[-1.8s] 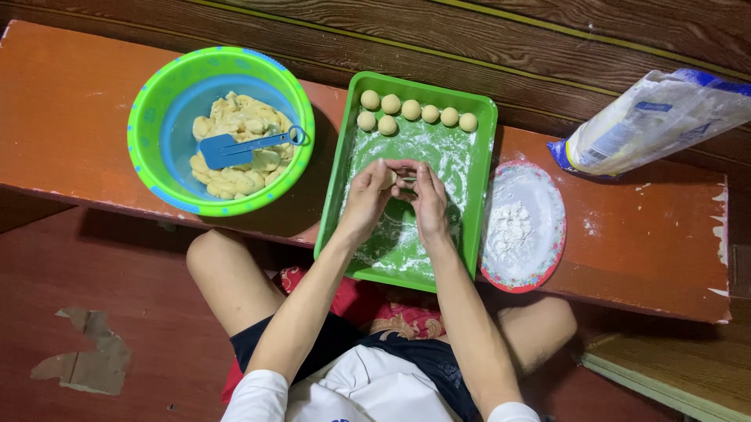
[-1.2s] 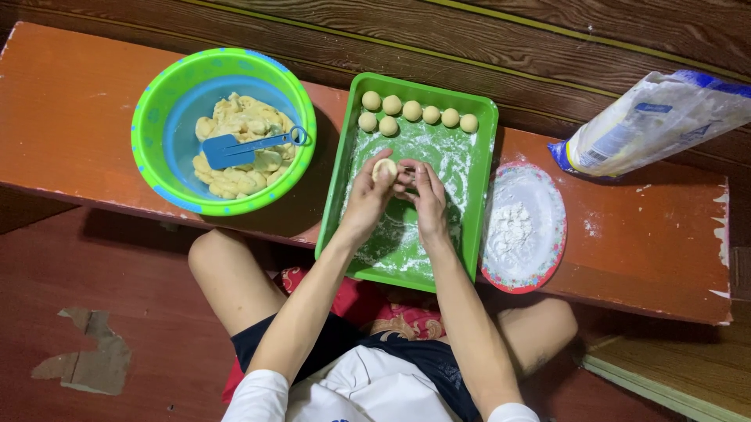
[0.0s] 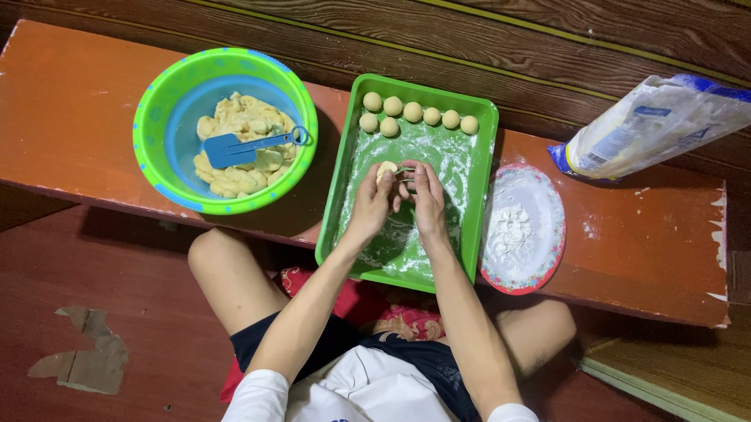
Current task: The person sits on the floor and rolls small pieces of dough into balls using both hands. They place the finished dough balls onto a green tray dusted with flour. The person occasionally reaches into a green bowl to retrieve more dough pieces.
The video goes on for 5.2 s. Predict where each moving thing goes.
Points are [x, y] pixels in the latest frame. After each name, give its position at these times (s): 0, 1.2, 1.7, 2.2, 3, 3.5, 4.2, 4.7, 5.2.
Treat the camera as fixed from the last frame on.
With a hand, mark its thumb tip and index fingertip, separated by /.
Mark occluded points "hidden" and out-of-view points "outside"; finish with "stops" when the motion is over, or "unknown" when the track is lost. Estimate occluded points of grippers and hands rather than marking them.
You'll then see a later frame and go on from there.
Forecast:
small piece of dough: [386, 171] [383, 175] [376, 175] [403, 170] [428, 173] stops
left hand: [387, 172]/[398, 172] [378, 165]/[392, 165] [381, 172]/[392, 171] [371, 175]/[404, 151] [362, 160]/[405, 156] [385, 169]/[405, 165] [401, 177]/[401, 157] [418, 191]/[418, 176] [417, 190]/[417, 174]
right hand: [420, 167]/[401, 165] [416, 168]/[396, 166] [417, 168]/[398, 166] [387, 176]/[402, 150] [433, 172]/[417, 171] [438, 166]/[424, 174] [414, 176]/[429, 151] [439, 166]/[419, 170] [441, 167]/[436, 150]

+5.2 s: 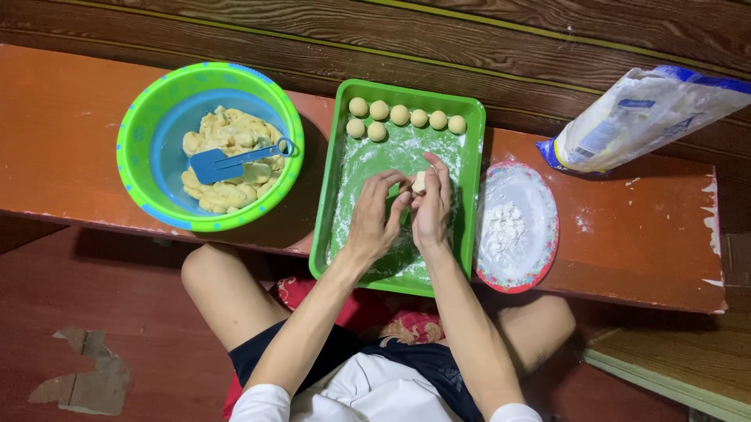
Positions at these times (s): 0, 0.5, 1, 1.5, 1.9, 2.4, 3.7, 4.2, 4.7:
small piece of dough: [420, 182] [405, 193] [385, 192] [391, 192] [388, 190] [389, 183] [422, 180] [417, 181] hidden
left hand: [407, 196]/[407, 180] [418, 207]/[412, 176] [390, 192]/[396, 194] [410, 198]/[402, 188] [400, 185]/[406, 198] [399, 191]/[404, 183] [388, 186]/[385, 166] [396, 189]/[394, 171] [394, 192]/[396, 177]
right hand: [431, 171]/[425, 154] [409, 180]/[410, 143] [424, 172]/[396, 160] [417, 172]/[405, 162] [410, 175]/[398, 167] [410, 173]/[397, 166] [414, 177]/[405, 191] [421, 174]/[410, 171] [425, 171]/[415, 193]

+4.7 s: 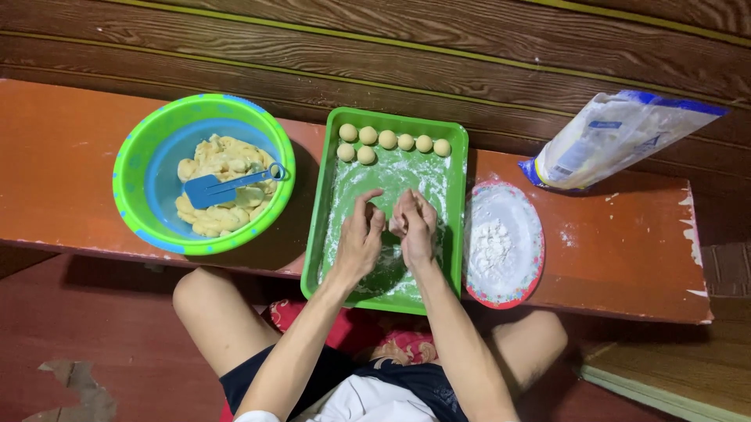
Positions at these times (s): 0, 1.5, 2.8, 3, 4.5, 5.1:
small piece of dough: hidden [390, 210] [374, 194] hidden hidden hidden
left hand: [380, 211]/[383, 196] [401, 223]/[390, 195] [393, 190]/[385, 192] [379, 187]/[380, 200] [362, 237]/[382, 171] [368, 241]/[388, 182]
right hand: [410, 190]/[402, 211] [394, 199]/[386, 180] [386, 204]/[377, 181] [383, 207]/[379, 180] [390, 237]/[390, 198] [374, 268]/[383, 200]

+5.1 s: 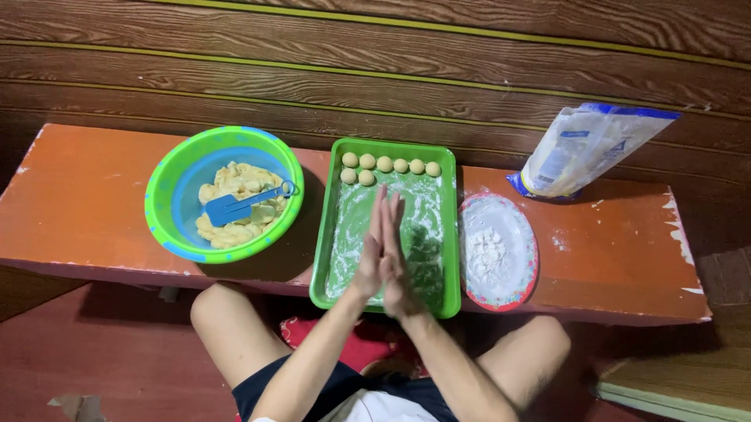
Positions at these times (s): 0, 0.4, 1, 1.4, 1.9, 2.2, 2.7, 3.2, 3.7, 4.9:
small piece of dough: hidden [389, 263] [388, 249] [387, 241] [391, 214] [407, 217] hidden hidden hidden hidden
left hand: [369, 233]/[384, 185] [378, 233]/[396, 193] [356, 221]/[383, 205] [370, 200]/[404, 196] [379, 202]/[417, 212] [391, 206]/[420, 216] [364, 222]/[389, 196] [360, 231]/[389, 204] [350, 229]/[375, 203] [355, 242]/[386, 202]
right hand: [375, 255]/[381, 200] [393, 243]/[394, 196] [380, 254]/[379, 214] [393, 204]/[388, 194] [396, 204]/[389, 208] [420, 199]/[408, 206] [375, 241]/[374, 215] [386, 239]/[388, 197] [382, 254]/[379, 203] [375, 245]/[381, 193]

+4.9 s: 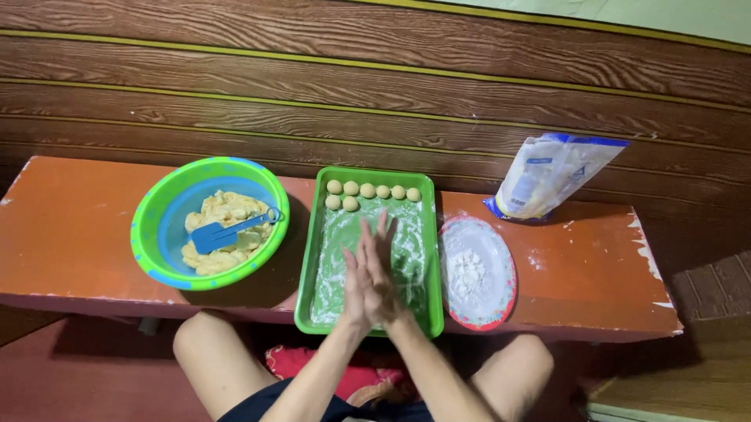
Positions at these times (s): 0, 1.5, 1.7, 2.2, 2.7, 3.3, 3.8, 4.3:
left hand: [338, 260]/[369, 223] [328, 251]/[366, 225] [326, 251]/[365, 226] [303, 257]/[355, 220] [313, 256]/[359, 223] [304, 246]/[360, 225] [318, 247]/[361, 225] [361, 251]/[378, 235]
right hand: [358, 263]/[363, 214] [334, 287]/[336, 229] [341, 283]/[343, 226] [335, 292]/[339, 235] [327, 294]/[330, 232] [330, 296]/[334, 231] [340, 281]/[343, 233] [358, 241]/[358, 214]

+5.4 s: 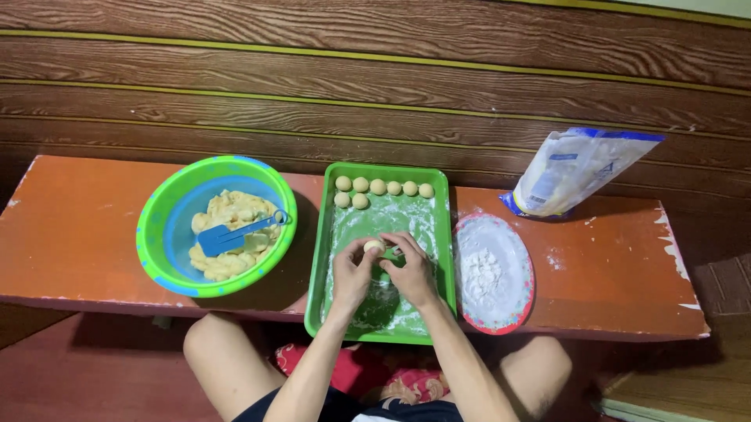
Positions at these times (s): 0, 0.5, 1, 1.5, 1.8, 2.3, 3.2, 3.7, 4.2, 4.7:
left hand: [378, 245]/[380, 239] [385, 245]/[378, 234] [386, 247]/[379, 240] [382, 247]/[378, 241] [378, 249]/[373, 238] [374, 245]/[372, 241] [393, 253]/[384, 241] stops
right hand: [375, 259]/[380, 238] [382, 250]/[381, 239] [381, 258]/[377, 243] [384, 252]/[384, 237] [381, 252]/[381, 243] [375, 255]/[380, 246] [388, 246]/[387, 239] [387, 249]/[387, 241] stops

